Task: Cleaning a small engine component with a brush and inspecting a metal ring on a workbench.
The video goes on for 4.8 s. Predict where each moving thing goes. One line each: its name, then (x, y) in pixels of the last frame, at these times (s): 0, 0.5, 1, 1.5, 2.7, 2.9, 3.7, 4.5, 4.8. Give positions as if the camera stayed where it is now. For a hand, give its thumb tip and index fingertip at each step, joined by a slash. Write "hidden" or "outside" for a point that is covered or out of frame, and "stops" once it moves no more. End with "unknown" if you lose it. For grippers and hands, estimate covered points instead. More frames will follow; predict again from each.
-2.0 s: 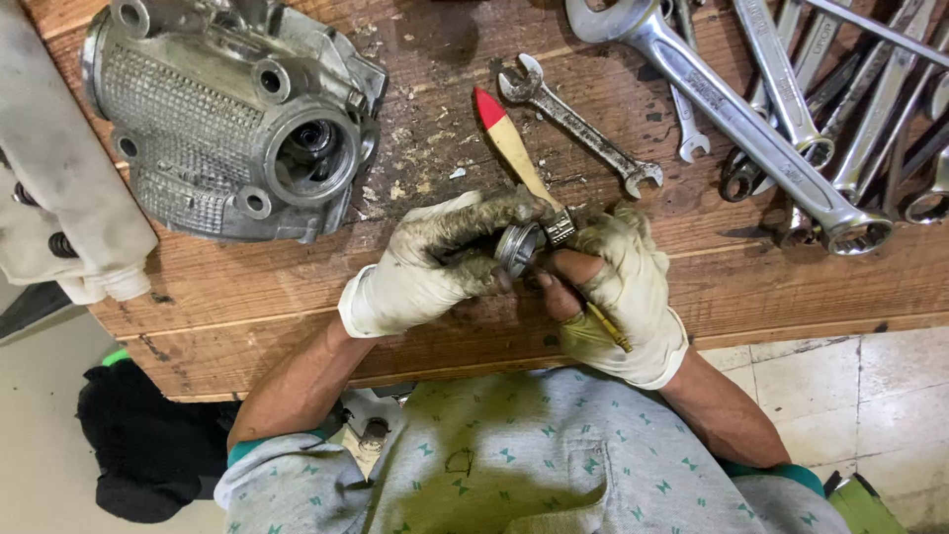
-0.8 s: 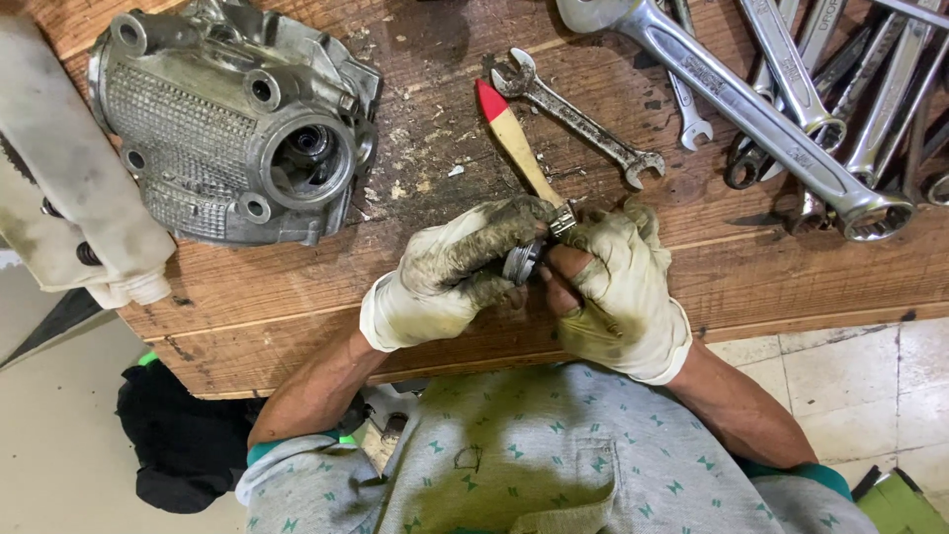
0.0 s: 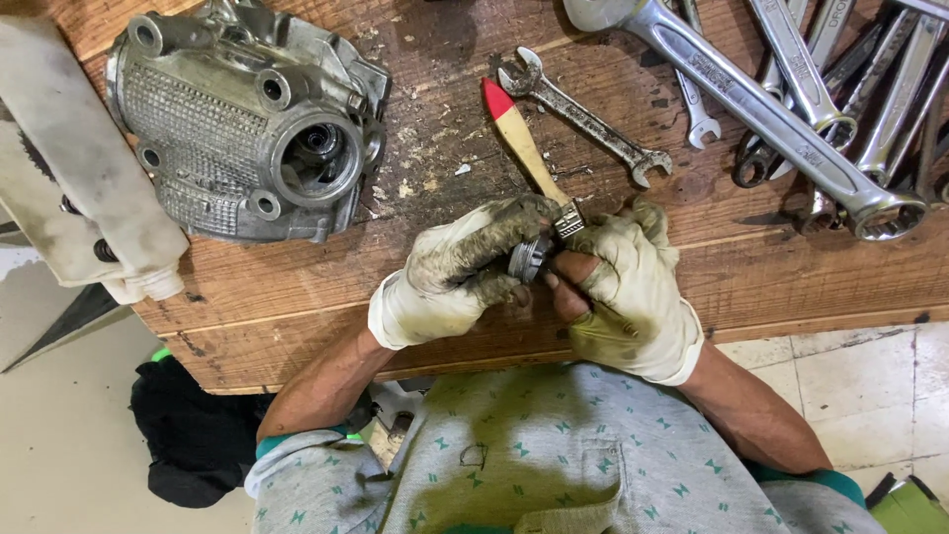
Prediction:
thin brass pick tool: (589, 301) (590, 306) (596, 301) (604, 294) (586, 314) (587, 316) (573, 315) (594, 288) (598, 286)
right hand: (554, 268)/(554, 266) (558, 259)/(551, 254) (564, 266)/(562, 259) (573, 252)/(564, 248) (552, 260)/(544, 260) (554, 268)/(547, 263) (549, 268)/(545, 254) (562, 261)/(563, 254) (564, 252)/(563, 246)

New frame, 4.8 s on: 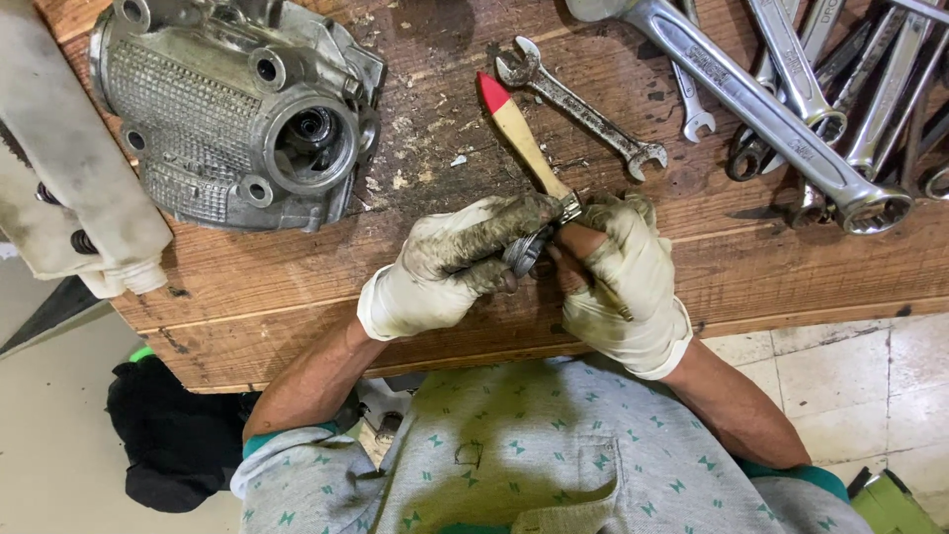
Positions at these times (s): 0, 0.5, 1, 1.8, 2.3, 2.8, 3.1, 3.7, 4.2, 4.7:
thin brass pick tool: (593, 279) (594, 275) (595, 276) (590, 280) (604, 277) (606, 276) (596, 276) (612, 272) (588, 281) (588, 281)

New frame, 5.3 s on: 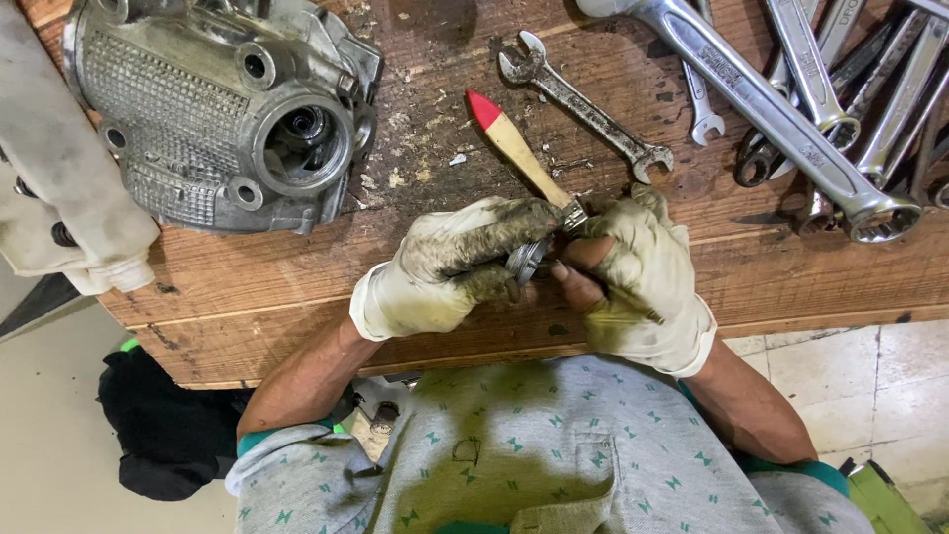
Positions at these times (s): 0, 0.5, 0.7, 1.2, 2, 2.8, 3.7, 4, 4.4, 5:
round threaded metal cap: (526, 260) (527, 260) (527, 259) (525, 256) (494, 221) (495, 225) stops
wooden paintbrush with red tip: (532, 169) (532, 169) (532, 169) (532, 169) (532, 169) (702, 200) (600, 310) (604, 317) (641, 262) (631, 232)
thin brass pick tool: (611, 289) (577, 318) (581, 310) (592, 288) hidden hidden hidden hidden hidden hidden
left hand: (539, 275)/(548, 211) (535, 283)/(544, 211) (533, 284)/(541, 214) (531, 277)/(541, 213) (496, 240)/(511, 178) (497, 262)/(492, 181) (495, 255)/(494, 187) (493, 254)/(493, 189) (504, 267)/(506, 193) (509, 249)/(507, 185)
right hand: (558, 262)/(565, 258) (555, 265)/(553, 264) (549, 271)/(554, 275) (570, 251)/(568, 242) (691, 209)/(671, 149) (589, 226)/(600, 232) (572, 250)/(603, 233) (597, 237)/(633, 227) (551, 243)/(582, 219) (574, 243)/(586, 237)

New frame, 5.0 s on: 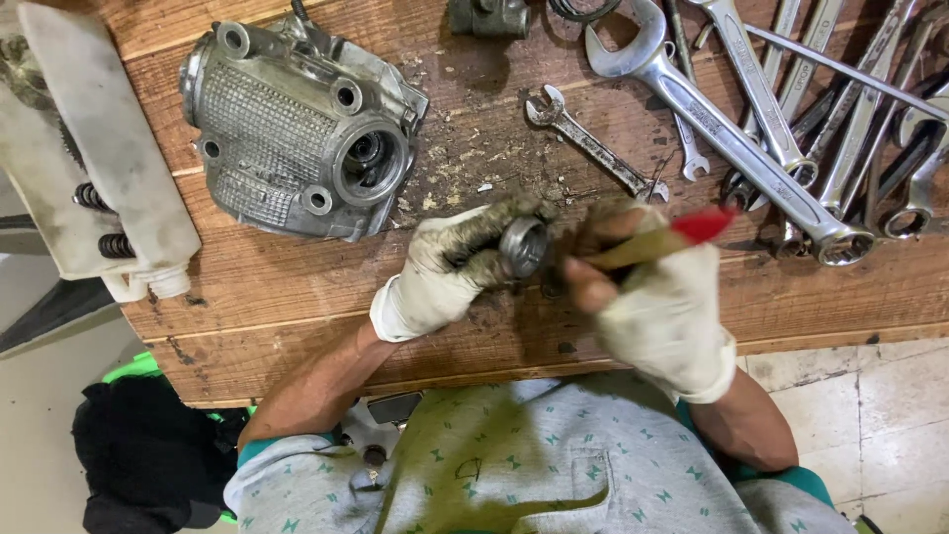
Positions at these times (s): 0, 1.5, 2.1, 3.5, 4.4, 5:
round threaded metal cap: (523, 246) (525, 226) (524, 212) (548, 248) stops
wooden paintbrush with red tip: (638, 248) (604, 184) stops
thin brass pick tool: hidden hidden (509, 314) (700, 298) (640, 250) (614, 271)
left hand: (533, 261)/(532, 208) (498, 241)/(520, 191) (514, 194)/(504, 180) (538, 284)/(550, 211) (529, 265)/(551, 209) (527, 267)/(560, 212)
right hand: (588, 259)/(598, 253) (602, 328)/(599, 295) (522, 344)/(519, 333) (702, 323)/(697, 301) (598, 253)/(690, 176) (574, 282)/(620, 212)

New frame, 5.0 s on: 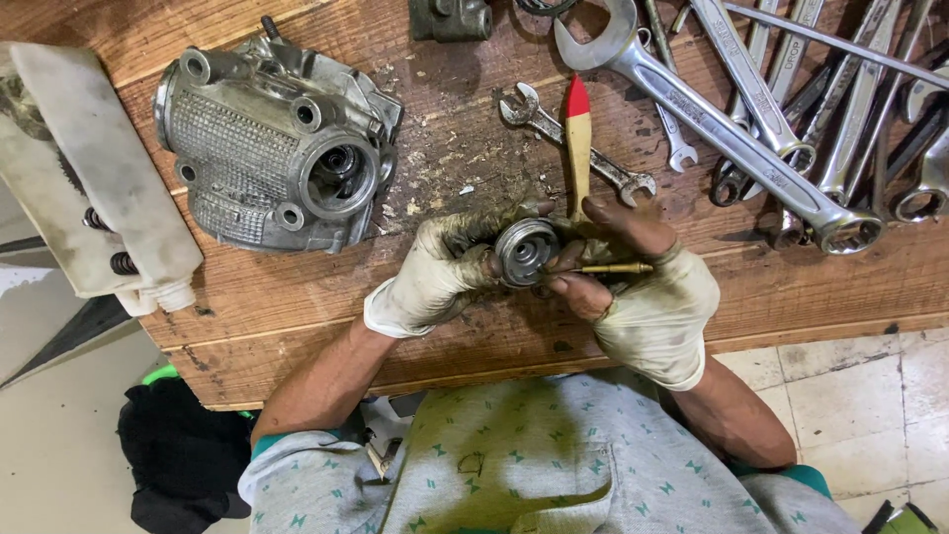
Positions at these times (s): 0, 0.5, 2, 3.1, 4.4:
thin brass pick tool: (596, 268) (598, 268) (603, 262) (616, 264) (593, 309)
left hand: (503, 269)/(542, 209) (529, 270)/(544, 198) (544, 267)/(540, 218) (540, 280)/(542, 238) (532, 280)/(548, 238)
right hand: (556, 281)/(600, 207) (579, 273)/(589, 241) (586, 252)/(586, 237) (581, 251)/(589, 236) (567, 286)/(556, 258)

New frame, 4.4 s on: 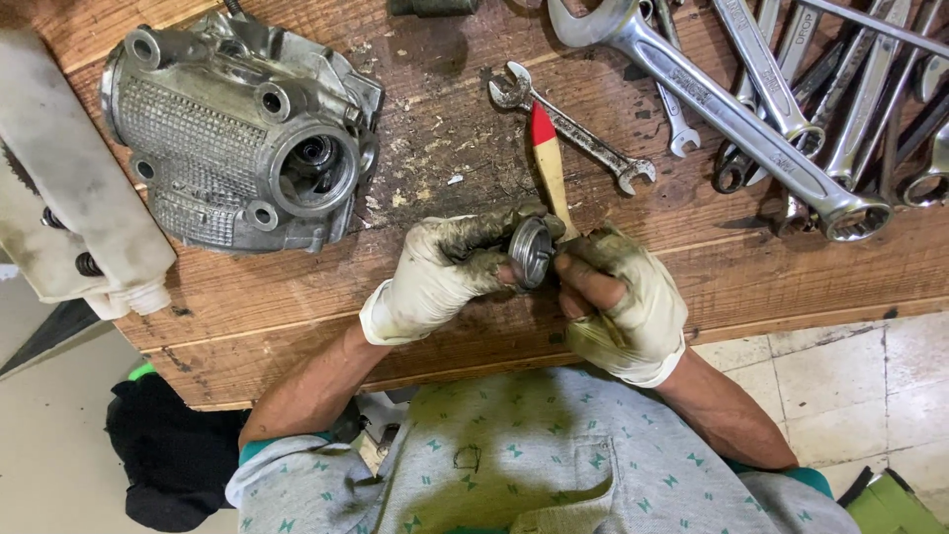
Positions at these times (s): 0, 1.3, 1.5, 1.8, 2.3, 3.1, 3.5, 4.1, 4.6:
thin brass pick tool: (590, 304) (594, 298) (596, 295) (597, 299) (594, 308) (590, 322) (575, 324) (589, 313) (598, 315)
left hand: (527, 275)/(542, 230) (542, 281)/(534, 222) (546, 280)/(540, 219) (538, 285)/(531, 219) (537, 269)/(528, 216) (523, 274)/(528, 227) (540, 283)/(527, 223) (546, 277)/(531, 222) (529, 274)/(527, 232)
right hand: (563, 280)/(552, 251) (569, 266)/(558, 260) (572, 266)/(568, 257) (568, 270)/(561, 261) (564, 274)/(557, 253) (558, 295)/(549, 267) (549, 313)/(544, 267) (565, 282)/(555, 261) (574, 282)/(564, 261)

